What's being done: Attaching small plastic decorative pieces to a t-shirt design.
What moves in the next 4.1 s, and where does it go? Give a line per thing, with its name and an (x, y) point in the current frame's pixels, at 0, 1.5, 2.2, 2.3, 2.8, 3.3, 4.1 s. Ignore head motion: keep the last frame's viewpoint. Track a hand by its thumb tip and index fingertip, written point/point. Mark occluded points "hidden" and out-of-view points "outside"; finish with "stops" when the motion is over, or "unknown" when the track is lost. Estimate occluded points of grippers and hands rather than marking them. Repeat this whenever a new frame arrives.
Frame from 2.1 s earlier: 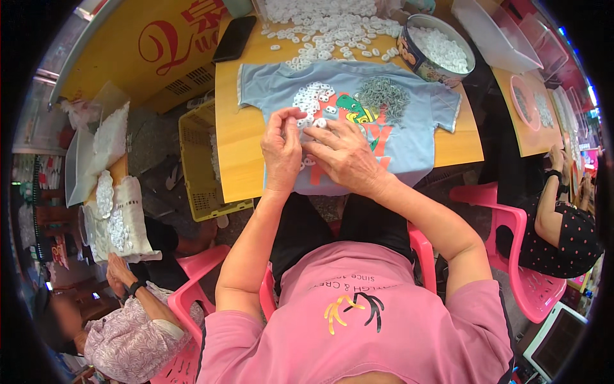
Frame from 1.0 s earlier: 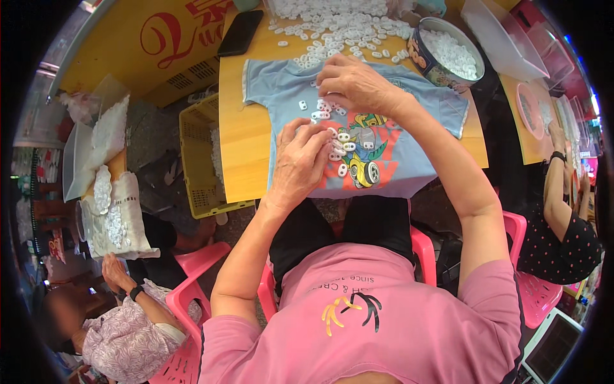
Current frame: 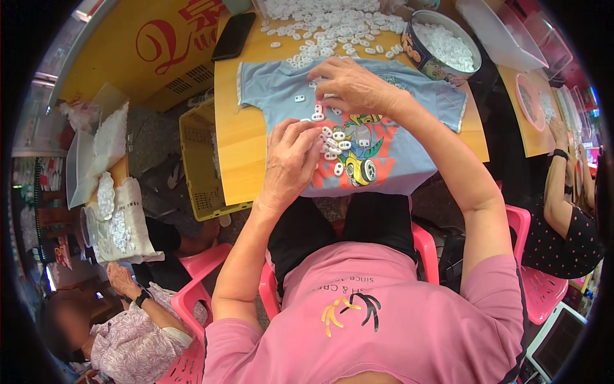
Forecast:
white plastic toggle insert: hidden hidden (340, 105) (340, 105) (336, 104) (346, 150) (321, 149)
pile of white oval toggle shells: (330, 142) (309, 128) (301, 136) stops
left hand: (320, 147)/(321, 132) (332, 156)/(335, 149) (308, 164)/(309, 154) (319, 167)/(322, 157) (334, 152)/(337, 139) (345, 157)/(347, 147) (316, 153)/(318, 146)
right hand: (326, 103)/(320, 99) (336, 107)/(334, 102) (353, 92)/(354, 86) (352, 99)/(354, 94) (341, 107)/(345, 105) (353, 151)/(353, 151) (325, 102)/(333, 98)

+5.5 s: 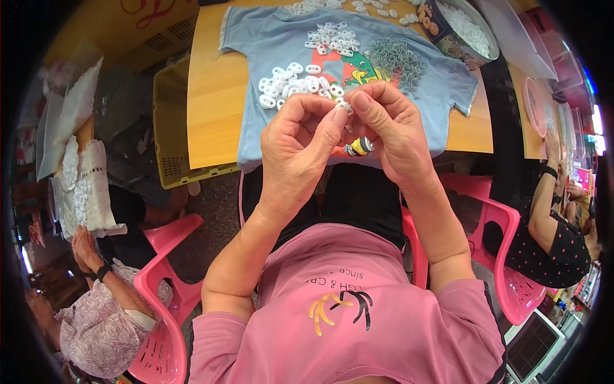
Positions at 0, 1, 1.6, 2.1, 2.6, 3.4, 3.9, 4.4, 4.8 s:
white plastic toggle insert: (342, 106) (346, 89) (346, 133) (304, 133) (320, 120) (335, 114) stops
white oval toggle shell: (343, 103) (343, 103) (343, 103) (342, 102) (343, 104) (355, 104) hidden hidden hidden
left hand: (343, 113)/(339, 110) (344, 92)/(343, 94) (344, 137)/(341, 141) (304, 140)/(304, 137) (318, 127)/(317, 124) (332, 119)/(332, 114) (335, 119)/(333, 117) stops
right hand: (364, 96)/(351, 97) (366, 86)/(356, 76) (358, 135)/(361, 135) (351, 99)/(357, 94) (351, 109)/(347, 99) (362, 107)/(353, 87) (363, 107)/(352, 91) (361, 108)/(353, 91) (357, 112)/(349, 97)

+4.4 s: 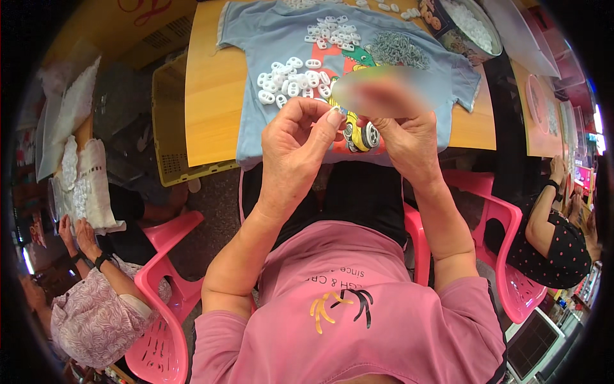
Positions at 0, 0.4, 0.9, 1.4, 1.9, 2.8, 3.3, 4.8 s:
white oval toggle shell: hidden hidden (340, 96) (330, 119) (276, 113) hidden hidden hidden
left hand: (337, 114)/(334, 114) (339, 114)/(336, 114) (334, 109)/(333, 110) (328, 122)/(352, 109) (273, 118)/(295, 94) (328, 131)/(333, 111) (342, 129)/(346, 114) unknown
right hand: (362, 103)/(354, 86) (359, 107)/(350, 92) (351, 107)/(343, 90) (344, 119)/(337, 74) (336, 130)/(329, 77) (376, 92)/(379, 89) (375, 102)/(371, 88) (406, 92)/(405, 85)

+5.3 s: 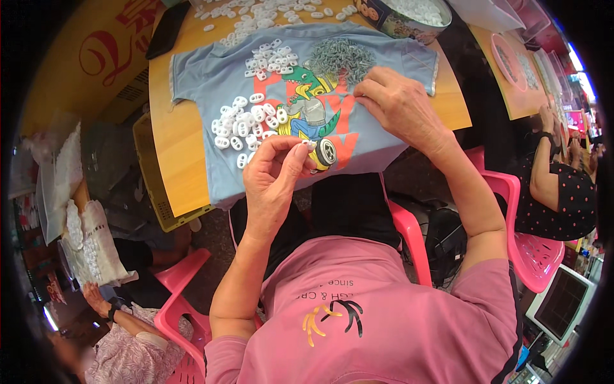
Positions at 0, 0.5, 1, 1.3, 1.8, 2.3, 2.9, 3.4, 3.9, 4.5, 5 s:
right hand: (366, 98)/(366, 92) (366, 94)/(367, 88) (377, 86)/(378, 80) (383, 97)/(385, 91) (382, 100)/(386, 95) (382, 88)/(385, 81) (376, 104)/(373, 98) (389, 93)/(387, 85) (375, 95)/(376, 86) (387, 79)/(383, 81) (385, 83)/(377, 79)

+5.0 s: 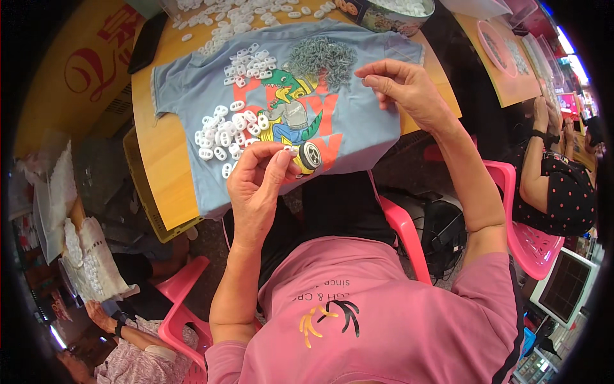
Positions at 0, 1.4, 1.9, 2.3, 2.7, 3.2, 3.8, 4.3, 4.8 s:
white plastic toggle insert: (291, 149) (354, 105) (341, 104) (338, 127) (323, 129) (305, 128) (305, 128) (300, 128) (292, 127)
left hand: (283, 154)/(286, 148) (349, 109)/(348, 104) (332, 104)/(336, 101) (330, 129)/(334, 123) (312, 129)/(318, 129) (297, 129)/(301, 129) (299, 132)/(300, 130) (299, 133)/(301, 133) (285, 132)/(291, 128)
right hand: (366, 79)/(359, 76) (358, 86)/(353, 75) (359, 95)/(350, 79) (332, 109)/(321, 93) (325, 119)/(315, 116) (319, 108)/(314, 108) (314, 116)/(309, 117) (308, 124)/(308, 119) (310, 126)/(304, 120)

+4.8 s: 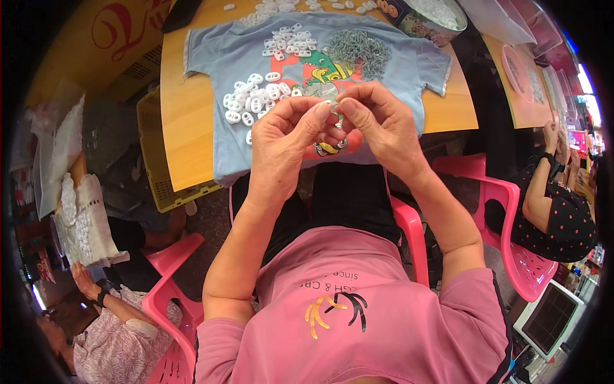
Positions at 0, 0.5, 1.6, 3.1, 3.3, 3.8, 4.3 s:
white plastic toggle insert: (328, 103) (338, 117) (286, 134) (307, 96) stops
white oval toggle shell: (296, 93) (296, 93) (296, 94) (320, 79) (319, 81) (316, 85) (309, 92)
left hand: (322, 105)/(326, 105) (332, 118)/(332, 124) (281, 139)/(284, 139) (304, 103)/(305, 102) (303, 102)/(305, 101) (301, 102)/(303, 104) (302, 104)/(302, 105)
right hand: (347, 104)/(341, 99) (354, 119)/(360, 110) (309, 103)/(308, 95) (333, 86)/(330, 74) (333, 86)/(330, 73) (329, 97)/(323, 73) (323, 102)/(313, 84)

